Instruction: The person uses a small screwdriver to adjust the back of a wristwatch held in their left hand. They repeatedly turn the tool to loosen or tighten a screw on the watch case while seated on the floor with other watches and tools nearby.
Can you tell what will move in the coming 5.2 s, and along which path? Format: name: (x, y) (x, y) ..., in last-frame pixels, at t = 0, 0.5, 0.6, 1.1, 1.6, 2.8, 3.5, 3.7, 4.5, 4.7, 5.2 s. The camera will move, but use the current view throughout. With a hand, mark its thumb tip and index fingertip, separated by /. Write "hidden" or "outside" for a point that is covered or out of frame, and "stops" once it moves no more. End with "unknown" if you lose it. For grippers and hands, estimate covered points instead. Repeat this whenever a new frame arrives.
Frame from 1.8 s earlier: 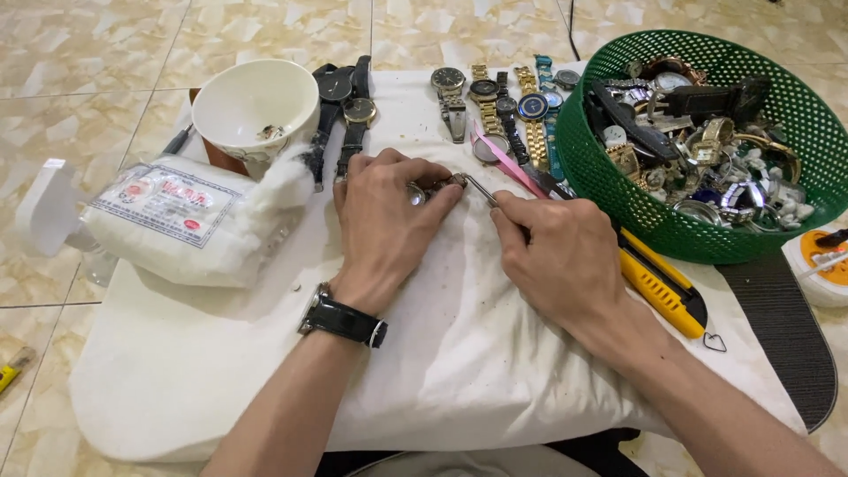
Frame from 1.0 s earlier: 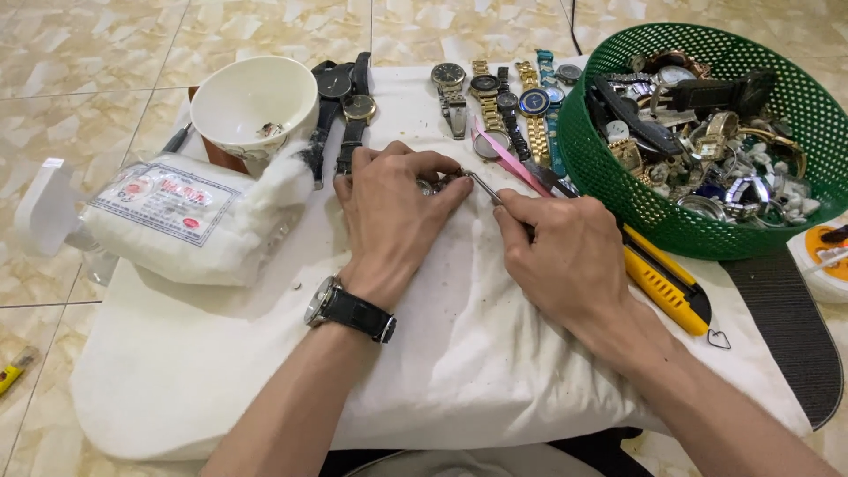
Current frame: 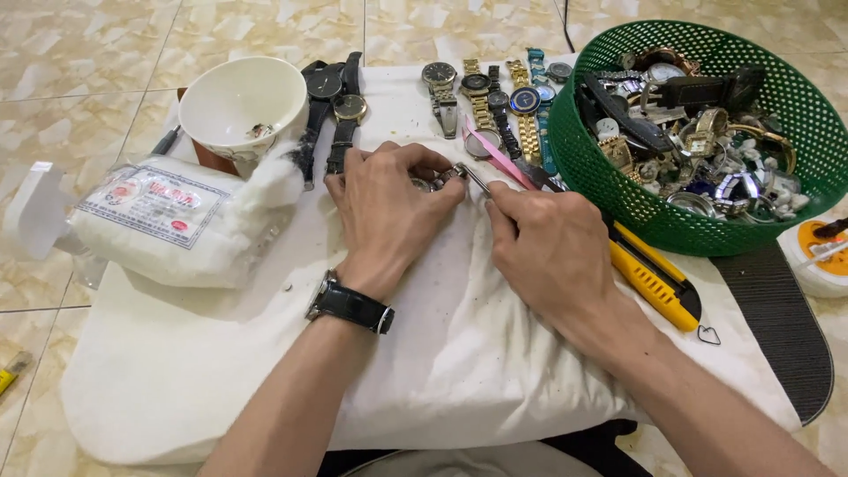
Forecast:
right hand: (490, 196)/(497, 227) (492, 195)/(496, 224) (489, 193)/(494, 224) (488, 202)/(506, 236) (500, 200)/(513, 236) (491, 200)/(507, 235) (500, 195)/(504, 232) (496, 192)/(500, 226) (487, 186)/(495, 220) stops

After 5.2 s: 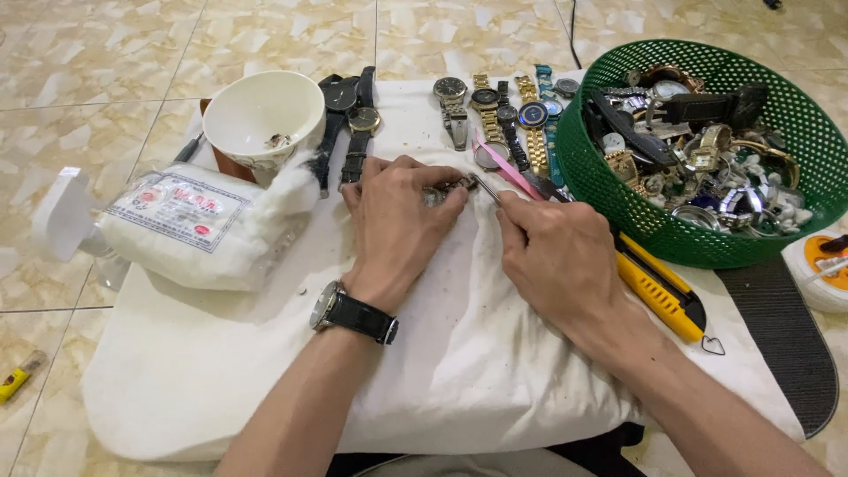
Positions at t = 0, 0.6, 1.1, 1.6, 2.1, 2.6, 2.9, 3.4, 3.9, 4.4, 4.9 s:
small metal screwdriver: (490, 192) (489, 194) (487, 193) (484, 193) (491, 192) (482, 199) (475, 205) (488, 194) stops
strapless silver watch case: (443, 192) (440, 194) (438, 192) (435, 193) (433, 190) (427, 182) (430, 183) (434, 187) (431, 185) (439, 181) (440, 186)
left hand: (463, 189)/(461, 181) (461, 191)/(458, 182) (459, 190)/(458, 183) (458, 192)/(457, 182) (461, 183)/(452, 177) (456, 170)/(444, 160) (457, 173)/(448, 159) (460, 188)/(451, 176) (456, 185)/(455, 172) (465, 182)/(457, 173) (465, 185)/(458, 177)
right hand: (501, 202)/(502, 223) (498, 208)/(503, 234) (497, 206)/(500, 230) (494, 201)/(501, 235) (502, 204)/(505, 235) (493, 209)/(508, 247) (489, 209)/(497, 245) (499, 208)/(495, 225) (499, 204)/(489, 212) (502, 205)/(498, 221) (501, 203)/(498, 228)

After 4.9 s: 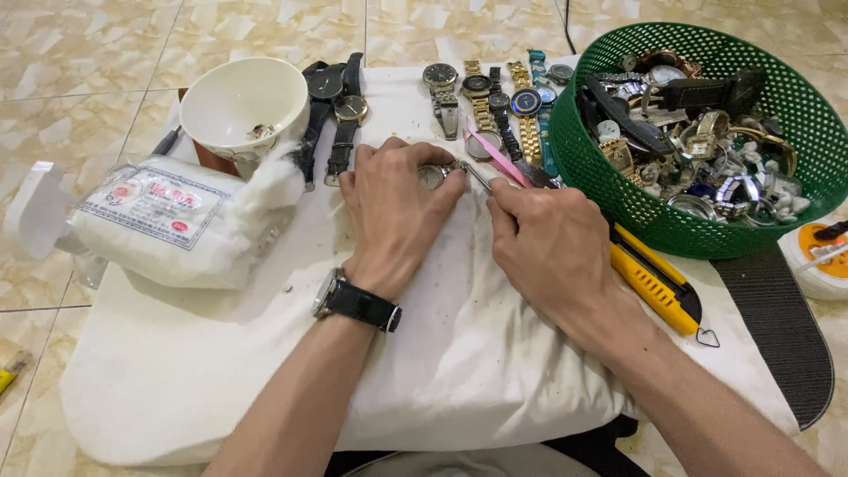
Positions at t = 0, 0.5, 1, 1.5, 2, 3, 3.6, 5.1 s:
left hand: (458, 173)/(451, 165) (457, 177)/(450, 166) (457, 178)/(450, 167) (459, 181)/(449, 170) (456, 176)/(421, 132) (455, 171)/(434, 134) (449, 182)/(432, 147) (440, 179)/(431, 148)
right hand: (495, 192)/(492, 217) (493, 193)/(497, 222) (485, 189)/(500, 226) (486, 188)/(508, 234) (487, 185)/(507, 230) (486, 194)/(492, 223) (487, 194)/(498, 226) (487, 195)/(487, 215)

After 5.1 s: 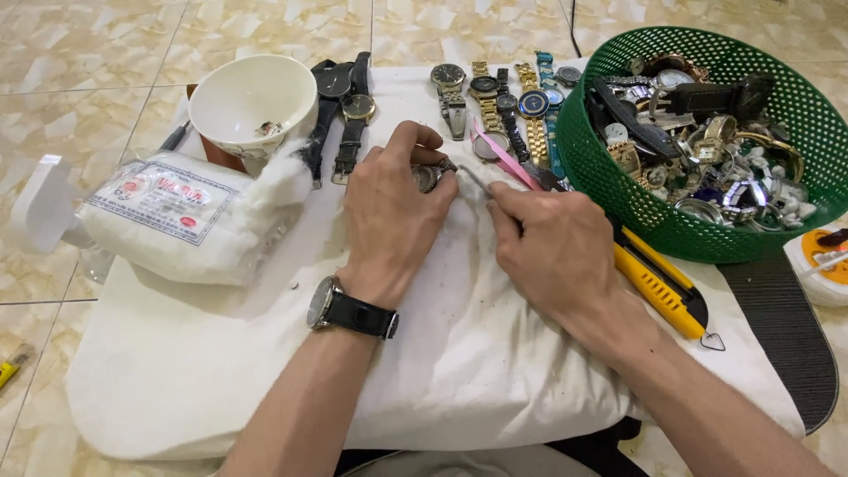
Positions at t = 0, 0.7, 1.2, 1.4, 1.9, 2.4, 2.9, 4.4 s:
strapless silver watch case: (428, 175) (430, 179) (425, 173) (430, 175) (422, 174) (433, 170) (447, 173) (446, 173)
left hand: (447, 181)/(438, 150) (451, 187)/(438, 145) (449, 173)/(437, 139) (451, 181)/(439, 144) (444, 181)/(434, 139) (448, 177)/(447, 146) (458, 180)/(450, 136) (449, 186)/(438, 124)
right hand: (493, 198)/(492, 218) (486, 200)/(499, 232) (486, 201)/(494, 240) (500, 194)/(497, 213) (478, 202)/(486, 218) (508, 199)/(497, 199) (503, 200)/(493, 201) (493, 198)/(501, 225)

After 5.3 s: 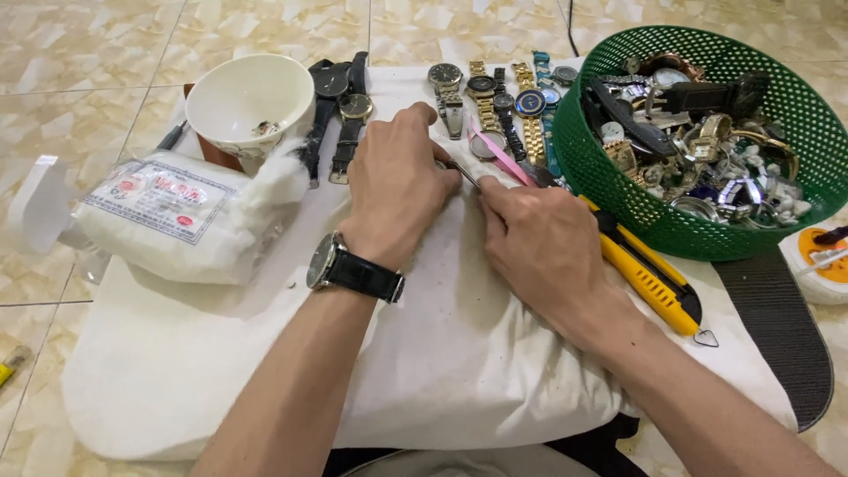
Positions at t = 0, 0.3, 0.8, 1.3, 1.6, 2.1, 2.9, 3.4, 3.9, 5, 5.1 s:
small metal screwdriver: (473, 183) (473, 182) (472, 177) (474, 182) (474, 184) (472, 186) (484, 184) (488, 176) (486, 176) (486, 187) (490, 180)
left hand: (441, 179)/(428, 118) (443, 178)/(429, 121) (443, 179)/(429, 123) (447, 181)/(437, 127) (447, 182)/(437, 123) (457, 191)/(439, 121) (456, 189)/(438, 125) (461, 194)/(440, 136) (453, 192)/(441, 130) stops
right hand: (487, 192)/(485, 206) (486, 194)/(484, 208) (487, 190)/(485, 203) (487, 193)/(477, 198) (485, 199)/(480, 207) (484, 194)/(497, 232) (494, 191)/(502, 222) (504, 187)/(494, 203) (501, 190)/(486, 198) (500, 197)/(509, 237) (507, 192)/(508, 228)

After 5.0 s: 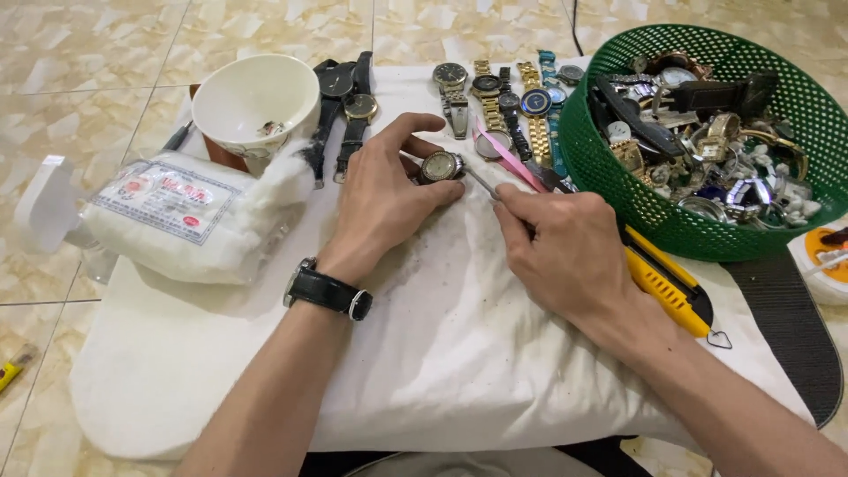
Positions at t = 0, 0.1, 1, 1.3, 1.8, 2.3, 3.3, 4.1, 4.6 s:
small metal screwdriver: (488, 187) (492, 180) (483, 178) (483, 178) (479, 174) (484, 182) (483, 174) (477, 174) (486, 167)
left hand: (458, 194)/(442, 129) (458, 193)/(442, 128) (461, 194)/(443, 132) (460, 194)/(444, 132) (458, 195)/(447, 130) (460, 195)/(445, 139) (458, 160)/(443, 145) (443, 174)/(428, 142) (445, 171)/(427, 140)
right hand: (502, 197)/(510, 238) (508, 192)/(510, 229) (495, 185)/(508, 226) (495, 185)/(511, 226) (494, 181)/(496, 218) (497, 191)/(489, 207) (505, 186)/(489, 204) (483, 191)/(466, 188) (495, 189)/(479, 174)

